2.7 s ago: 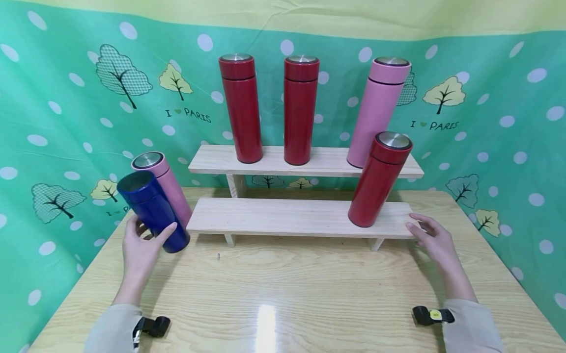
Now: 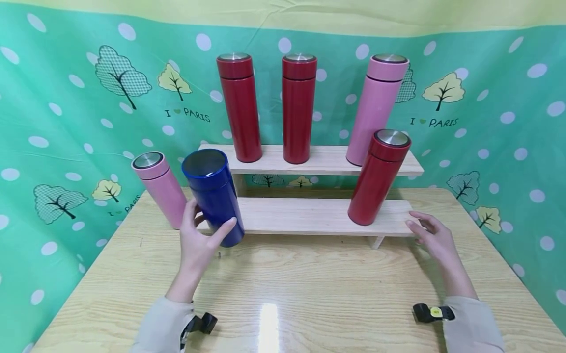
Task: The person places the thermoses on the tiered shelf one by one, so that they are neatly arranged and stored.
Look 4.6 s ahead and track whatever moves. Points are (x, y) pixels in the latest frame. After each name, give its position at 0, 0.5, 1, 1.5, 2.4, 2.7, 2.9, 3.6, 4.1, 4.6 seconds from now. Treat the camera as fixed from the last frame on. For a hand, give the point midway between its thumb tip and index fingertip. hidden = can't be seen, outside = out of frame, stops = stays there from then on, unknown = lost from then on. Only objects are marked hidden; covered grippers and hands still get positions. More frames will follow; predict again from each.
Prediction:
dark blue thermos: (214, 197) (235, 188) (259, 186) (282, 178) (305, 177) stops
left hand: (215, 208) (235, 198) (258, 195) (280, 187) (301, 185) (304, 184) (305, 183) (301, 182) (292, 188) (273, 194)

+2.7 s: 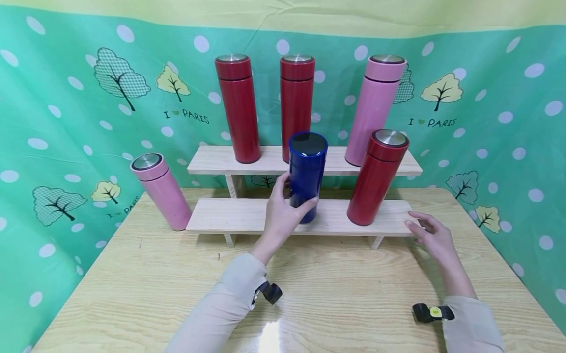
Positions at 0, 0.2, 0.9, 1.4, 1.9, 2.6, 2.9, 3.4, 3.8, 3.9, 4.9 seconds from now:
left hand: (303, 184) (303, 183) (300, 182) (290, 188) (272, 195) (232, 205) (213, 207) (184, 207) (160, 207) (158, 207) (141, 199)

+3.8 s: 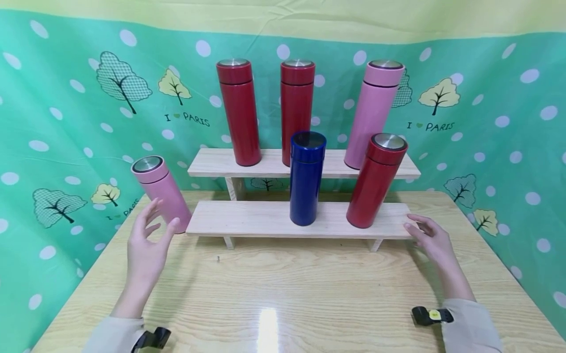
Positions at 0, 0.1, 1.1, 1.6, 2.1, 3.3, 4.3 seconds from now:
pink thermos: (163, 194) (163, 194) (163, 194) (163, 194) (163, 194) (161, 195) (149, 193)
left hand: (161, 209) (158, 209) (142, 201) (149, 196) (154, 193) (156, 193) (147, 194)

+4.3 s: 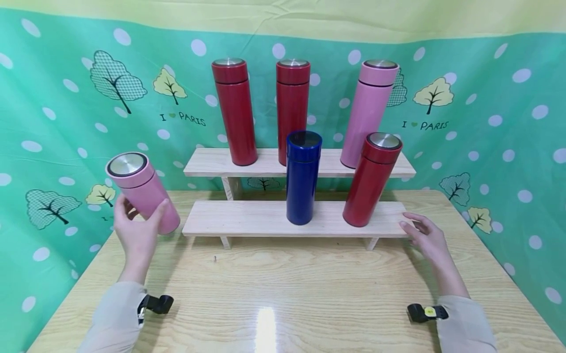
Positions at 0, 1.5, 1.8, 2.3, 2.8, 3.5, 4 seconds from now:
pink thermos: (144, 193) (169, 188) (180, 186) (198, 181) (216, 180) (235, 177) (238, 177)
left hand: (142, 194) (168, 190) (180, 189) (196, 184) (214, 180) (232, 177) (235, 176)

